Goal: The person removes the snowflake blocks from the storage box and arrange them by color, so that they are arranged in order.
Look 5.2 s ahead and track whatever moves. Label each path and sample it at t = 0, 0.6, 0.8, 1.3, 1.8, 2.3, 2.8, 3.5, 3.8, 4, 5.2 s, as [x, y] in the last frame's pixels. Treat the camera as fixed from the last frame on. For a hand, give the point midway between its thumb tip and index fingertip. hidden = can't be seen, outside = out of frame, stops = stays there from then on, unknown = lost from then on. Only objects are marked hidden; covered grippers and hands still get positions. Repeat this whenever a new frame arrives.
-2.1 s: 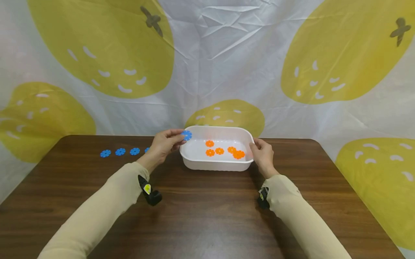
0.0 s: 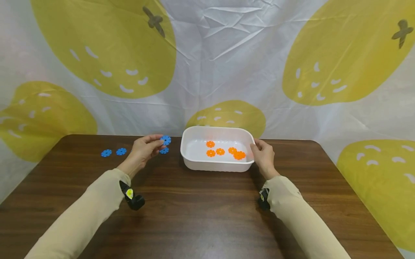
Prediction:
blue snowflake block: [165, 140] [146, 142] [139, 143] [131, 144] [121, 146] [113, 146] [103, 148] [92, 151] [89, 151] stops
left hand: [168, 138] [149, 140] [144, 141] [136, 142] [127, 144] [119, 145] [110, 145] [100, 148] [98, 149] [99, 150] [96, 152]

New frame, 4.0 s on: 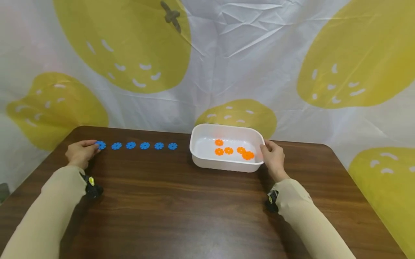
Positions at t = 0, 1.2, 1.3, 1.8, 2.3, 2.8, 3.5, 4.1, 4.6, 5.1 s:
left hand: [109, 143] [106, 145] [106, 146] [106, 146] [107, 146] [107, 146] [106, 143] [146, 134] [179, 133] [198, 133]

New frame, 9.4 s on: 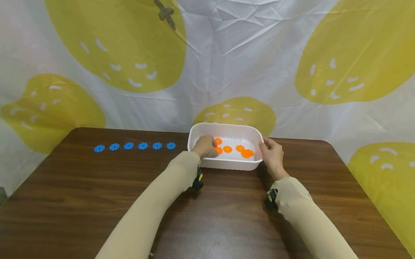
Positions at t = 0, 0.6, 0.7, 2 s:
orange snowflake block: [219, 150] [219, 150] [219, 150] [221, 134]
left hand: [219, 150] [219, 149] [219, 149] [222, 135]

